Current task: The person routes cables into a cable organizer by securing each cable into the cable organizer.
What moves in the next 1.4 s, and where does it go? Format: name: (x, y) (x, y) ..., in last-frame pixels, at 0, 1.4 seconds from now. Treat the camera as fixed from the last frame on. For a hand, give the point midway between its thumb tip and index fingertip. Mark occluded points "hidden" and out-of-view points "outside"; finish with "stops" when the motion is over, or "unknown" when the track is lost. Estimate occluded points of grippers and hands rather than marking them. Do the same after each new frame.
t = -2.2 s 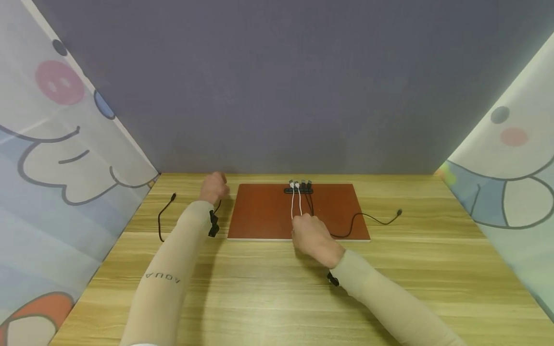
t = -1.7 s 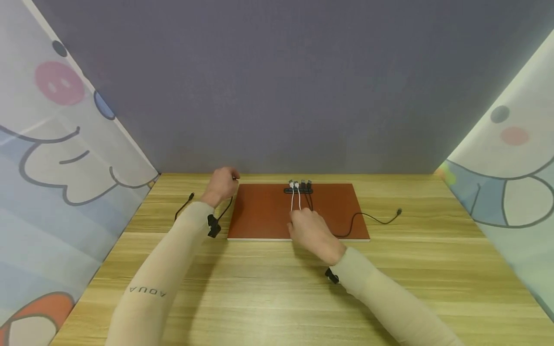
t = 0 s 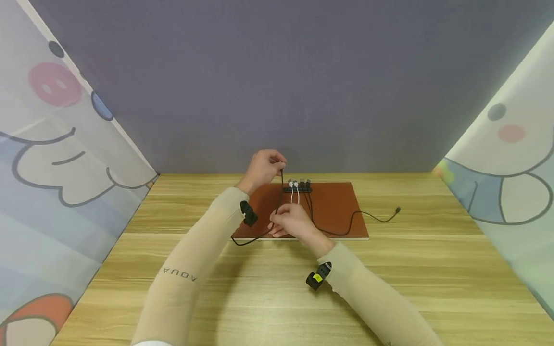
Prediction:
black cable: (256, 238) (269, 249)
left hand: (285, 163) (289, 178)
right hand: (269, 221) (286, 234)

